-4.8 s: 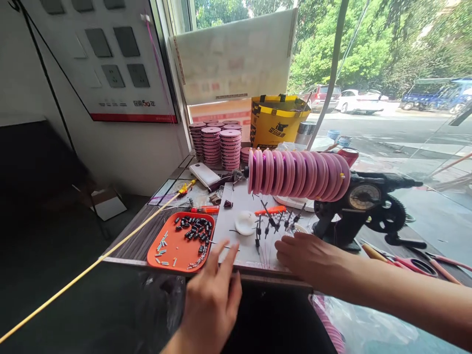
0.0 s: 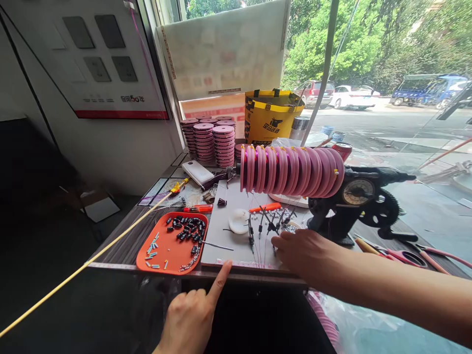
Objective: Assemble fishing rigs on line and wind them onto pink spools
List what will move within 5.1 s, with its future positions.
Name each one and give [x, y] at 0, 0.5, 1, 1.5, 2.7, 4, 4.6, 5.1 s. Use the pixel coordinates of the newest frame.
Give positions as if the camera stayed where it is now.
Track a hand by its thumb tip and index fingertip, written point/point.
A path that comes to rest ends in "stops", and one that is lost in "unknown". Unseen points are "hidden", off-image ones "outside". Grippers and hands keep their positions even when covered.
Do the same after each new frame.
fishing line rig with black fittings: [251, 235] [251, 235] [251, 235] [251, 235] [225, 267] [237, 268] [229, 269] [231, 268]
left hand: [194, 299]/[224, 265] [197, 299]/[227, 264] [195, 298]/[227, 262] [196, 299]/[225, 264] [212, 330]/[212, 315] [212, 314]/[215, 314] [204, 327]/[201, 285] [214, 327]/[230, 321]
right hand: [291, 261]/[289, 265] [297, 256]/[292, 260] [298, 255]/[292, 261] [299, 258]/[293, 262] [219, 311]/[231, 326] [224, 308]/[228, 327] [211, 327]/[214, 343] [220, 312]/[228, 338]

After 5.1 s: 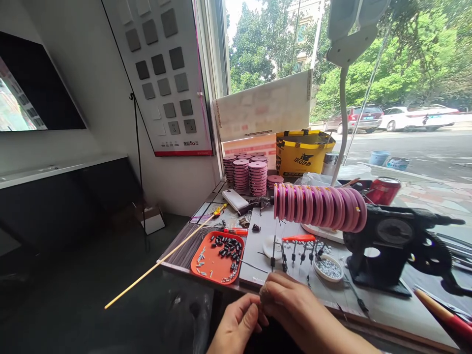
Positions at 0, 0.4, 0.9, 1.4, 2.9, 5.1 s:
fishing line rig with black fittings: [271, 274] [272, 276] [268, 278] [272, 279] [271, 285] [302, 281]
left hand: [260, 307]/[270, 316] [267, 311]/[266, 334] [266, 306]/[269, 322] [268, 310]/[268, 322] unknown
right hand: [264, 300]/[270, 322] [264, 303]/[272, 326] [282, 301]/[279, 298] [273, 307]/[268, 309] [379, 341]/[367, 330] unknown

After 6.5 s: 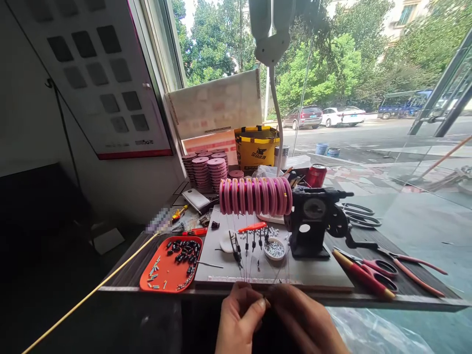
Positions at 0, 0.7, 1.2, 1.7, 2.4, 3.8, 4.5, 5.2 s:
fishing line rig with black fittings: [245, 273] [240, 265] [238, 263] [248, 271] [254, 271] [239, 259] [244, 269] [242, 266]
left hand: [267, 299]/[266, 309] [261, 288]/[264, 305] [250, 293]/[263, 290] [270, 299]/[270, 305] [283, 305]/[279, 304] [263, 296]/[270, 293] [271, 298]/[266, 290] [270, 294]/[269, 290]
right hand: [278, 307]/[269, 297] [255, 286]/[260, 300] [248, 262]/[250, 276] [285, 284]/[274, 286] [300, 325]/[289, 331] [255, 299]/[250, 301] [283, 314]/[279, 320] [283, 302]/[286, 323]

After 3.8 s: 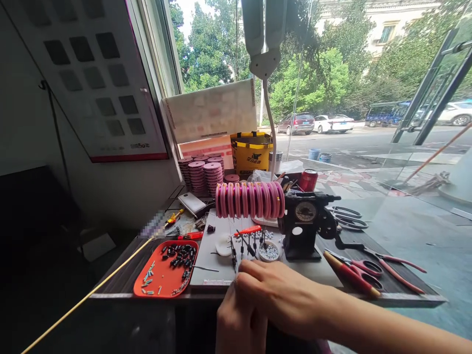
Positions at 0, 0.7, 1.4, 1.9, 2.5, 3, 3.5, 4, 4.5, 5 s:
fishing line rig with black fittings: [235, 262] [240, 271] [238, 268] [232, 260] [232, 265] [234, 265] [232, 255] [234, 262] stops
left hand: [258, 298]/[265, 294] [266, 299]/[261, 292] [265, 295]/[264, 291] [266, 288]/[267, 298] [259, 293]/[271, 297] [261, 299]/[259, 293] [258, 282]/[263, 287] [260, 295]/[259, 294] [267, 293]/[265, 297] [261, 296]/[275, 296]
right hand: [250, 300]/[246, 302] [277, 314]/[273, 321] [277, 302]/[280, 323] [268, 298]/[276, 312] [262, 269]/[262, 270] [274, 311]/[270, 319] [258, 272]/[262, 279] [274, 298]/[270, 308] [267, 309]/[272, 324] [260, 272]/[260, 274]

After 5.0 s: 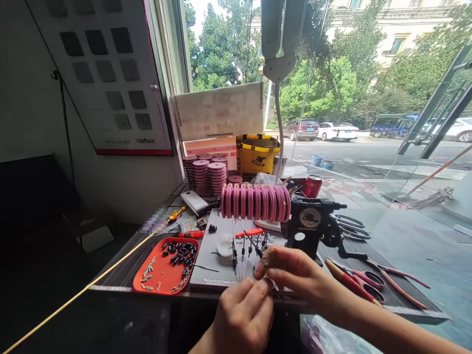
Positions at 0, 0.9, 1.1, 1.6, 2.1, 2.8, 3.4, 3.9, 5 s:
fishing line rig with black fittings: [237, 265] [237, 264] [237, 265] [241, 274] [240, 275] [237, 269] [240, 276] [240, 272] [242, 281]
left hand: [264, 299]/[278, 300] [278, 296]/[272, 306] [277, 304]/[273, 309] [276, 318]/[274, 311] [257, 315]/[268, 319] [258, 318]/[271, 307] [259, 316]/[256, 308] [268, 314]/[266, 324] [266, 319]/[261, 313]
right hand: [266, 274]/[265, 277] [266, 301]/[274, 313] [273, 321]/[285, 343] [283, 318]/[294, 336] outside [260, 309]/[256, 319] [273, 335]/[262, 339] [274, 342]/outside [275, 341]/[265, 340]

